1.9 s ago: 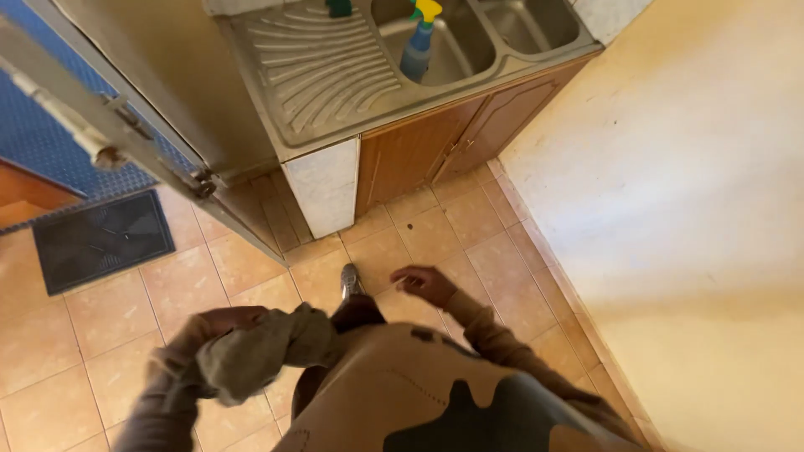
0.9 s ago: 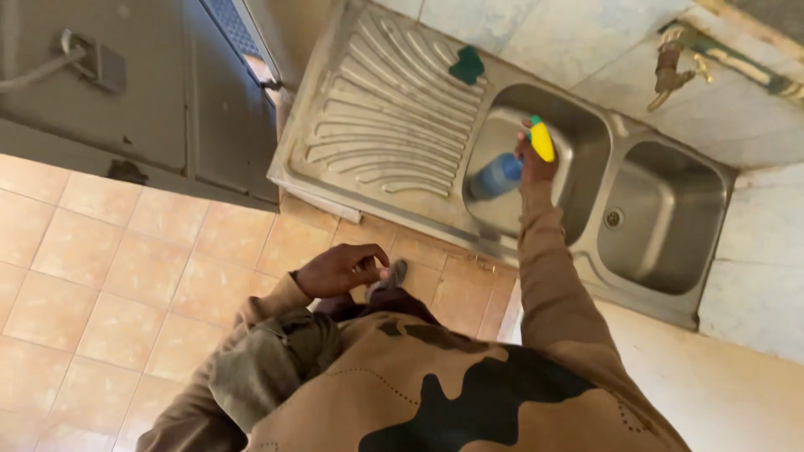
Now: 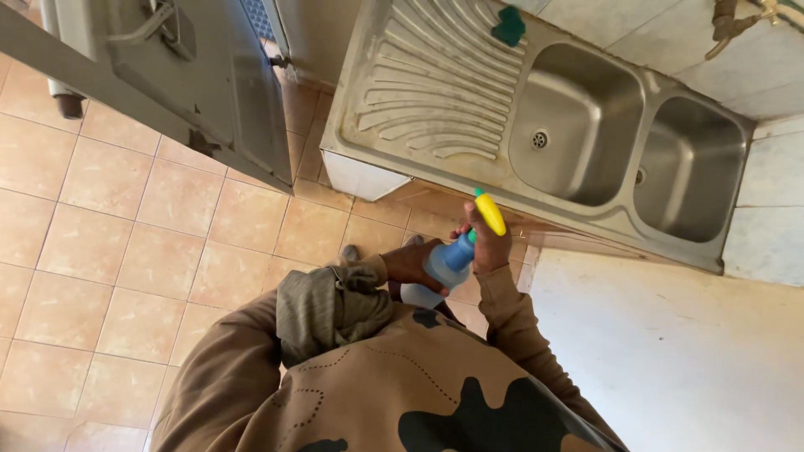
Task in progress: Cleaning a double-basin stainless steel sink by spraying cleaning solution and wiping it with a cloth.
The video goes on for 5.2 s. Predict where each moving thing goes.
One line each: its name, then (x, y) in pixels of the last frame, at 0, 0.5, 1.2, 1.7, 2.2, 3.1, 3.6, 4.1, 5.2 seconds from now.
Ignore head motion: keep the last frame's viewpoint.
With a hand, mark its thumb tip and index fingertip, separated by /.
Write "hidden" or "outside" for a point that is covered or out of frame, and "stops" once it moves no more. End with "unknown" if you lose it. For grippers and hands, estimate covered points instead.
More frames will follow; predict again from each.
blue spray bottle with yellow trigger head: (455, 255) (460, 261) (528, 290) (618, 283) (635, 296) (535, 199) (499, 183) (577, 189) (580, 158)
grey-green cloth: (327, 311) (331, 300) (405, 269) (500, 255) (539, 255) (434, 271) (424, 265) (505, 242) (505, 250)
dark green scouring pad: (507, 26) (507, 26) (507, 26) (507, 26) (507, 26) (507, 26) (502, 22) (683, 151) (662, 176)
left hand: (450, 293)/(449, 250) (456, 299)/(454, 260) (525, 315)/(525, 281) (611, 302)/(596, 277) (638, 314)/(613, 291) (544, 234)/(534, 194) (527, 213)/(509, 175) (605, 213)/(586, 184) (614, 181)/(579, 154)
right hand: (465, 203)/(465, 216) (484, 204)/(483, 212) (575, 244)/(568, 248) (698, 255)/(684, 253) (703, 267)/(685, 272) (562, 145)/(558, 153) (494, 55)/(494, 38) (651, 172)/(670, 158) (609, 78)/(599, 99)

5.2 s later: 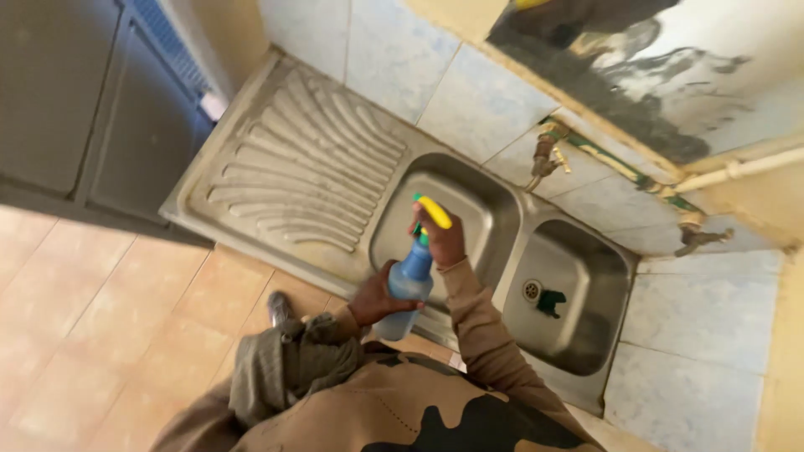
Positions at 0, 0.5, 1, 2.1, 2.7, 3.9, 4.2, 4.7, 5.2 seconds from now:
blue spray bottle with yellow trigger head: (413, 275) (363, 252) (314, 258) (480, 333) (630, 370) (435, 302) (385, 296) (431, 312) (507, 284)
grey-green cloth: (291, 367) (227, 346) (182, 333) (311, 319) (475, 334) (337, 411) (281, 390) (283, 342) (290, 377)
left hand: (425, 306)/(410, 271) (374, 299)/(369, 262) (317, 312)/(331, 268) (437, 382)/(453, 329) (590, 400)/(596, 358) (454, 343)/(430, 297) (400, 344)/(388, 296) (411, 360)/(415, 319) (399, 318)/(395, 328)
right hand: (414, 203)/(413, 221) (358, 174)/(360, 186) (319, 183)/(323, 203) (536, 293)/(526, 300) (694, 348)/(681, 349) (395, 251)/(403, 255) (357, 235)/(366, 243) (452, 240)/(447, 262) (522, 250)/(520, 252)

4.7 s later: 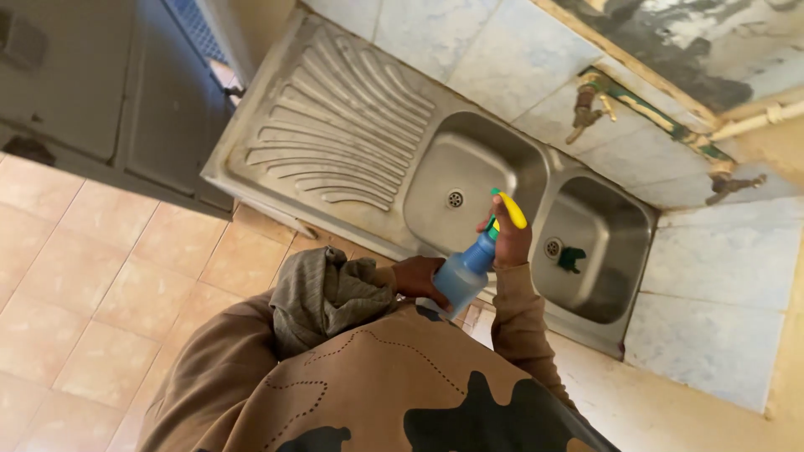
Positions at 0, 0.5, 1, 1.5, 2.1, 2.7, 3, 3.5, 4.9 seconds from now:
blue spray bottle with yellow trigger head: (472, 264) (542, 233) (503, 197) stops
grey-green cloth: (327, 296) (351, 330) (369, 354) (294, 298) (334, 205) (286, 32) (308, 104) (300, 66) (452, 229)
left hand: (452, 310)/(450, 273) (436, 272)/(431, 283) (367, 286)/(375, 309) (272, 234)/(307, 258) (350, 150)/(357, 153) (212, 110)/(222, 132) (217, 111)/(218, 127) (235, 113)/(224, 125) (225, 122)/(223, 130)
right hand: (495, 194)/(487, 216) (564, 201)/(560, 204) (514, 176)/(518, 169) (529, 208)/(557, 188) (364, 222)/(390, 178) (297, 52)/(306, 27) (337, 147)/(330, 107) (315, 112)/(322, 79) (437, 271)/(464, 254)

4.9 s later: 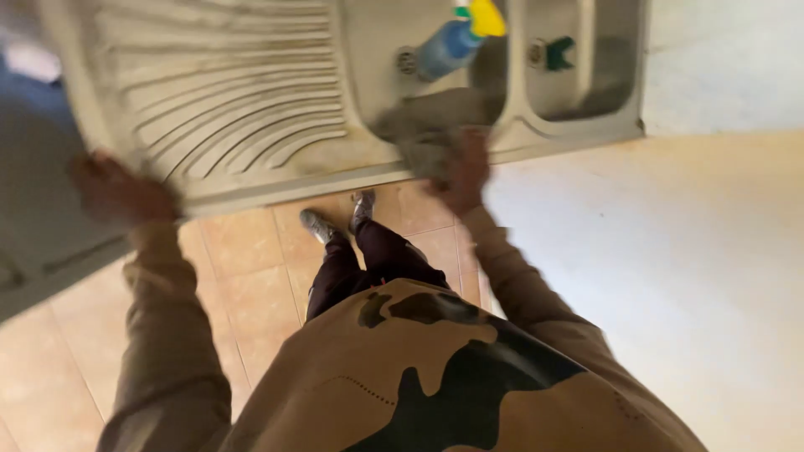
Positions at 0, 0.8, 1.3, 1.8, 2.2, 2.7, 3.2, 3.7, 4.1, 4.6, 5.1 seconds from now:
blue spray bottle with yellow trigger head: (455, 44) (455, 44) (469, 31) (482, 40) (474, 173) (401, 191) (360, 180) (363, 184) (361, 187) (363, 192) (383, 181)
grey-green cloth: (433, 129) (569, 78) (544, 61) (588, 13) (596, 11) (597, 26) stops
left hand: (91, 158)/(97, 166) (419, 103)/(380, 57) (500, 38)/(477, 2) (523, 30)/(507, 15) (532, 179)/(512, 160) (464, 155)/(452, 166) (373, 95)/(364, 104) (382, 113)/(374, 129) (384, 111)/(372, 131) (388, 121)/(378, 131) (419, 125)/(411, 142)
right hand: (437, 175)/(454, 139) (544, 118)/(576, 99) (528, 54)/(529, 52) (590, 27)/(584, 24) (560, 61)/(580, 31) (417, 200)/(395, 169) (369, 228)/(364, 180) (368, 238)/(368, 182) (364, 236)/(370, 187) (365, 237)/(372, 224) (388, 231)/(374, 201)

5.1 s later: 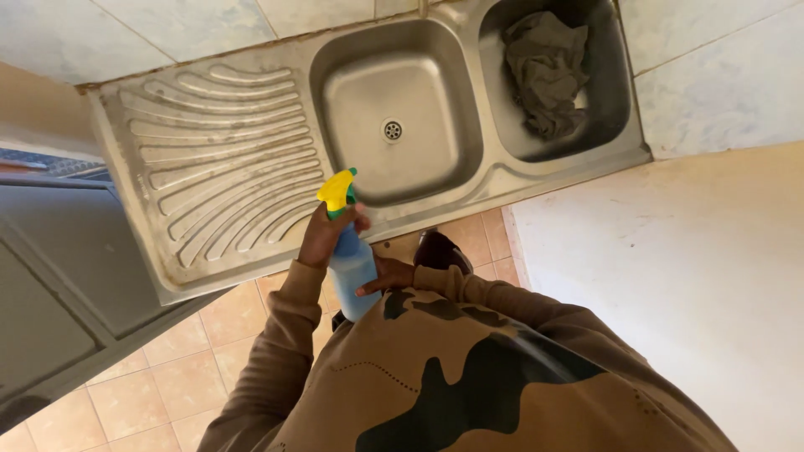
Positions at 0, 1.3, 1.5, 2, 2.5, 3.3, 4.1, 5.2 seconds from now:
blue spray bottle with yellow trigger head: (350, 251) (241, 217) (231, 215) (219, 205) (231, 202) (231, 203) (240, 212) (259, 204)
grey-green cloth: (546, 73) (431, 86) (365, 144) (422, 112) (295, 105) (327, 200) (452, 37) (516, 69)
left hand: (365, 204)/(364, 217) (230, 193)/(214, 201) (222, 194)/(211, 205) (224, 185)/(209, 198) (236, 180)/(219, 194) (236, 178)/(221, 194) (229, 190)/(219, 198) (226, 191)/(234, 200)
right hand: (349, 299)/(349, 267) (412, 143)/(400, 121) (377, 187)/(364, 186) (416, 165)/(408, 146) (269, 111)/(241, 88) (320, 227)/(303, 178) (460, 38)/(459, 6) (507, 101)/(500, 78)

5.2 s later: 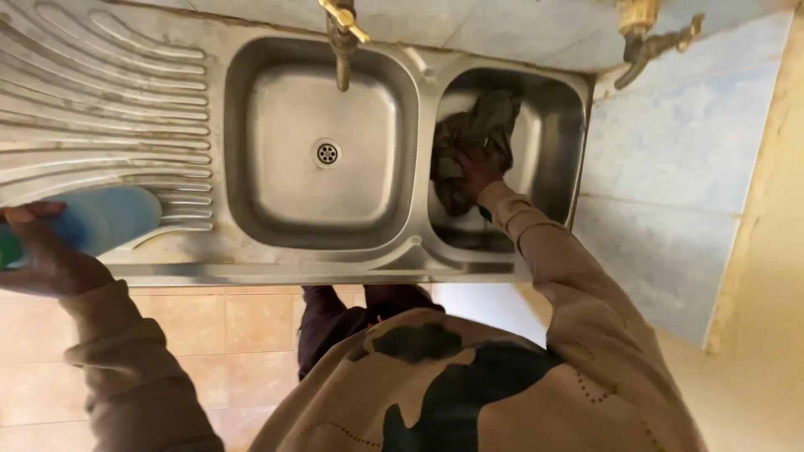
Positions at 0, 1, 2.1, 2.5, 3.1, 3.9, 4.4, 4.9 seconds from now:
blue spray bottle with yellow trigger head: (69, 226) (74, 231) (20, 240) (34, 279) (259, 378) (246, 359) (231, 372) (300, 374)
grey-green cloth: (475, 144) (474, 210) (356, 106) (341, 112) (348, 133) stops
left hand: (13, 201)/(27, 214) (44, 203)/(10, 205) (15, 211)/outside (9, 259)/(5, 246) (284, 362)/(177, 358) (203, 386)/(263, 344) (189, 373)/(236, 349) (264, 393)/(300, 374)
right hand: (456, 172)/(458, 145) (508, 195)/(501, 179) (348, 148)/(351, 103) (329, 163)/(335, 125) (256, 346)/(249, 317) (190, 318)/(207, 309) (176, 317)/(196, 323) (296, 307)/(308, 307)

